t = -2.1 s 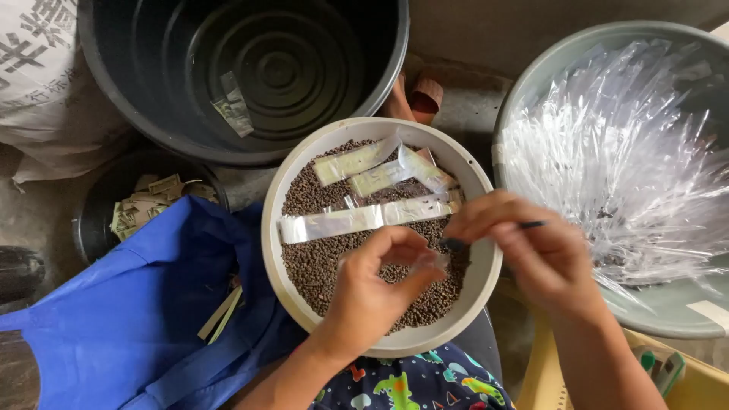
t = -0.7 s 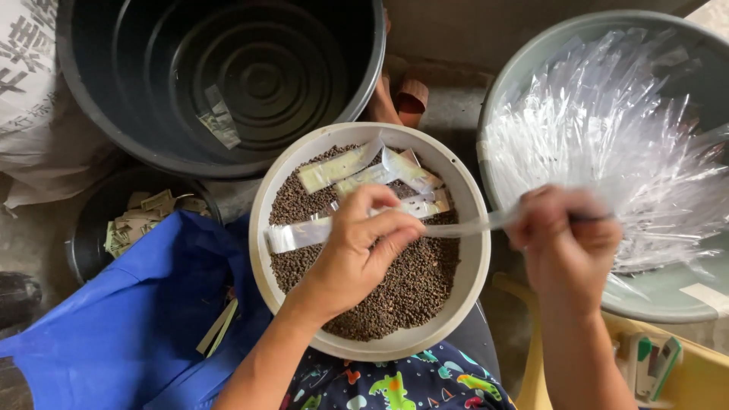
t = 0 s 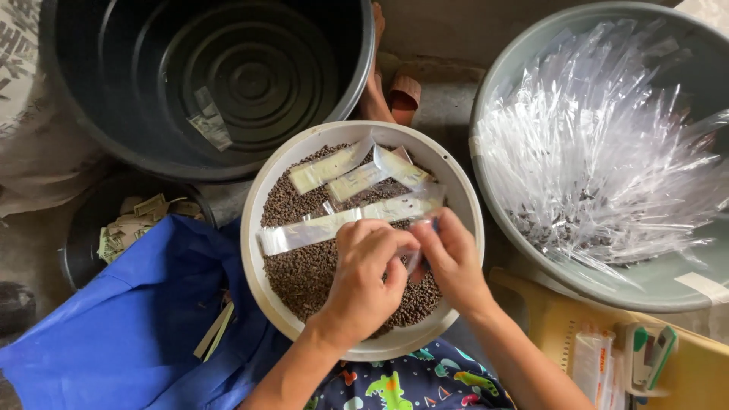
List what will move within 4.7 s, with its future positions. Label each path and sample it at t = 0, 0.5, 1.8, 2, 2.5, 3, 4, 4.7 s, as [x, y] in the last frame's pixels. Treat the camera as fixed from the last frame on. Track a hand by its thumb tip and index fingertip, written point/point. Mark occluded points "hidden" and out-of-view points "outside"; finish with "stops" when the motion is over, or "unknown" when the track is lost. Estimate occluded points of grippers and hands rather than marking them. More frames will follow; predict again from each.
small blue plastic spoon: [431, 228] [445, 252] hidden hidden [533, 203] [473, 228] [383, 234] hidden
narrow clear plastic sleeve: [415, 241] [402, 258] [526, 171] hidden hidden hidden hidden hidden
narrow clear plastic sleeve: hidden hidden hidden hidden [344, 224] [348, 225] [312, 289] [325, 254]
left hand: [395, 259]/[416, 244] [394, 260]/[390, 252] [385, 204]/[380, 200] [418, 209]/[423, 214] [410, 217]/[414, 208] [418, 237]/[409, 212] [338, 299]/[303, 281] [365, 260]/[347, 244]
right hand: [420, 229]/[416, 230] [426, 260]/[419, 277] [513, 192]/[525, 183] [516, 184]/[531, 174] [555, 180]/[523, 190] [476, 209]/[454, 215] [379, 223]/[382, 244] [381, 274]/[367, 236]

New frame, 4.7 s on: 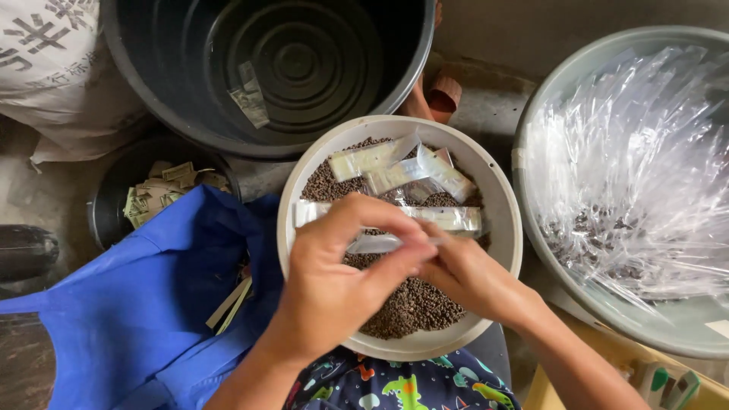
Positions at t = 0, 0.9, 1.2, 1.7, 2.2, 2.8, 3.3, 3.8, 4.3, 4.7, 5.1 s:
small blue plastic spoon: hidden [451, 230] [437, 251] [465, 245] [585, 230] [471, 241] [438, 231] [535, 216] [515, 235] [458, 319] [455, 234]
narrow clear plastic sleeve: [387, 243] [435, 244] [404, 242] [423, 250] [508, 171] hidden hidden hidden hidden hidden hidden
narrow clear plastic sleeve: hidden hidden hidden hidden hidden [433, 227] [412, 269] [430, 254] [470, 238] [401, 258] [423, 242]
left hand: [427, 254]/[414, 235] [422, 256]/[440, 246] [412, 233]/[415, 219] [436, 252]/[437, 246] [478, 179]/[476, 163] [474, 223]/[482, 215] [432, 284]/[404, 261] [453, 261]/[443, 234] [474, 267]/[465, 262] [396, 209]/[403, 201] [417, 227]/[428, 227]
right hand: [417, 271]/[406, 231] [441, 224]/[440, 224] [414, 259]/[409, 257] [437, 237]/[433, 220] [569, 221]/[564, 218] [466, 239]/[454, 208] [436, 219]/[432, 237] [540, 209]/[519, 204] [494, 233]/[488, 229] [436, 307]/[429, 308] [433, 228]/[434, 231]

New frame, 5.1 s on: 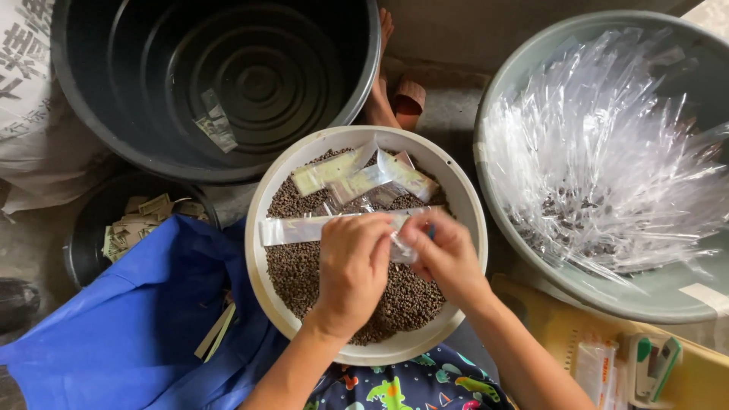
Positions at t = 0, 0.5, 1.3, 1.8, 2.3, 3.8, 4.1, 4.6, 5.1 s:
small blue plastic spoon: [431, 233] [444, 243] [607, 214] [426, 225] hidden hidden [466, 260] [434, 306] [400, 265]
narrow clear plastic sleeve: [399, 244] [406, 253] [596, 185] hidden hidden hidden hidden hidden hidden
narrow clear plastic sleeve: hidden hidden hidden [381, 218] [377, 253] [366, 274] [427, 256] [384, 273] [375, 266]
left hand: [390, 230]/[399, 229] [430, 270]/[421, 251] [427, 227]/[433, 227] [421, 214]/[427, 208] [416, 233]/[425, 234] [401, 279]/[378, 267] [449, 304]/[421, 215] [376, 231]/[382, 210] [373, 253]/[368, 241]
right hand: [409, 230]/[411, 232] [419, 245]/[420, 222] [586, 213]/[611, 200] [416, 221]/[413, 220] [394, 253]/[384, 250] [378, 292]/[373, 269] [425, 260]/[429, 259] [400, 311]/[403, 311] [379, 264]/[380, 264]

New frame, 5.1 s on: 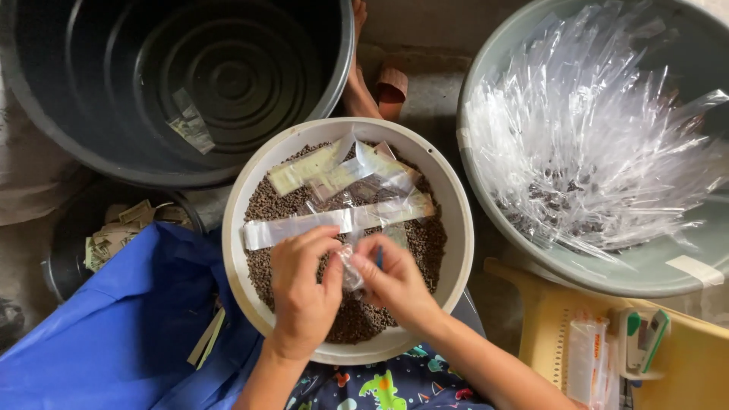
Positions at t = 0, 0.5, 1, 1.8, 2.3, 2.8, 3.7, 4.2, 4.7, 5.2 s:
small blue plastic spoon: [377, 262] [375, 284] [362, 289] [357, 304] [516, 237] [585, 189] [510, 212] [425, 293] [409, 265] [393, 225]
narrow clear plastic sleeve: [350, 264] [341, 279] [338, 282] [315, 277] [418, 197] [568, 159] hidden hidden hidden hidden
narrow clear plastic sleeve: hidden hidden hidden hidden hidden hidden [421, 234] [326, 213] [292, 216] [294, 303]
left hand: [346, 251]/[339, 240] [349, 286]/[348, 272] [334, 278]/[335, 279] [303, 246]/[299, 216] [347, 182]/[338, 148] [416, 205]/[421, 204] [374, 270]/[384, 273] [250, 176]/[243, 167] [311, 201]/[310, 183] [297, 339]/[239, 328]
right hand: [355, 262]/[357, 261] [346, 292]/[348, 298] [342, 277]/[334, 252] [336, 298]/[341, 301] [493, 231]/[486, 221] [569, 180]/[581, 172] [514, 191]/[510, 189] [419, 287]/[415, 279] [412, 251]/[421, 200] [391, 231]/[389, 228]

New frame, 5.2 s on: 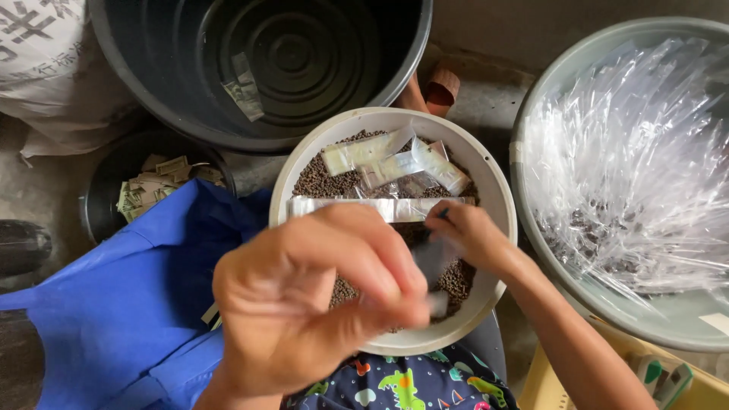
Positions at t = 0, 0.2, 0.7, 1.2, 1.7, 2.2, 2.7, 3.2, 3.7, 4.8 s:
small blue plastic spoon: [437, 221] [441, 223] [542, 208] [517, 247] [453, 313] [439, 263] [460, 251] [613, 231] [532, 224] [436, 234]
narrow clear plastic sleeve: [431, 279] [409, 282] [428, 278] [455, 251] [401, 274] [414, 250] [418, 247] [606, 193] hidden hidden
narrow clear plastic sleeve: hidden hidden hidden hidden hidden hidden hidden hidden [392, 208] [384, 252]
left hand: [421, 316]/[379, 294] [430, 278]/[398, 254] [451, 262]/[443, 233] [470, 286]/[464, 258] [400, 239]/[407, 222] [417, 251]/[419, 234] [428, 237]/[427, 244] [469, 189]/[476, 187] [466, 211]/[462, 202] [388, 231]/[366, 211]
right hand: [435, 227]/[431, 224] [441, 211]/[435, 225] [561, 200]/[537, 196] [486, 247]/[474, 245] [425, 317]/[415, 309] [416, 275]/[412, 262] [439, 248]/[432, 240] [595, 217]/[601, 224] [540, 198]/[517, 202] [441, 224]/[432, 197]

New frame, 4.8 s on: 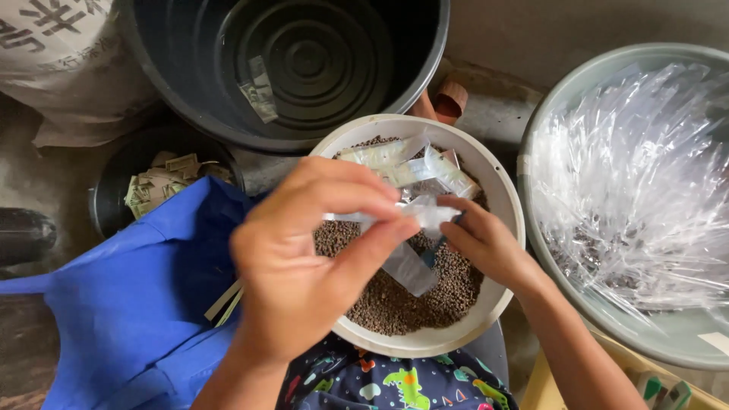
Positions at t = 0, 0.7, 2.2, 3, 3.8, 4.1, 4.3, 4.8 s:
small blue plastic spoon: [442, 239] [424, 237] [568, 236] [557, 262] [489, 235] [471, 250] [478, 275] [489, 304]
narrow clear plastic sleeve: [410, 248] [402, 272] [492, 233] [480, 254] [469, 238] [448, 259] [441, 282] [427, 231]
left hand: [413, 230]/[396, 209] [444, 292]/[389, 257] [416, 241]/[424, 242] [482, 303]/[462, 211] [458, 256]/[470, 258] [462, 266]/[462, 255] [436, 256]/[439, 253] [382, 163]/[376, 155]
right hand: [447, 229]/[439, 202] [424, 249]/[422, 256] [540, 225]/[537, 240] [521, 269]/[520, 257] [470, 232]/[483, 237] [447, 257]/[445, 250] [453, 279]/[455, 306] [464, 298]/[463, 298]

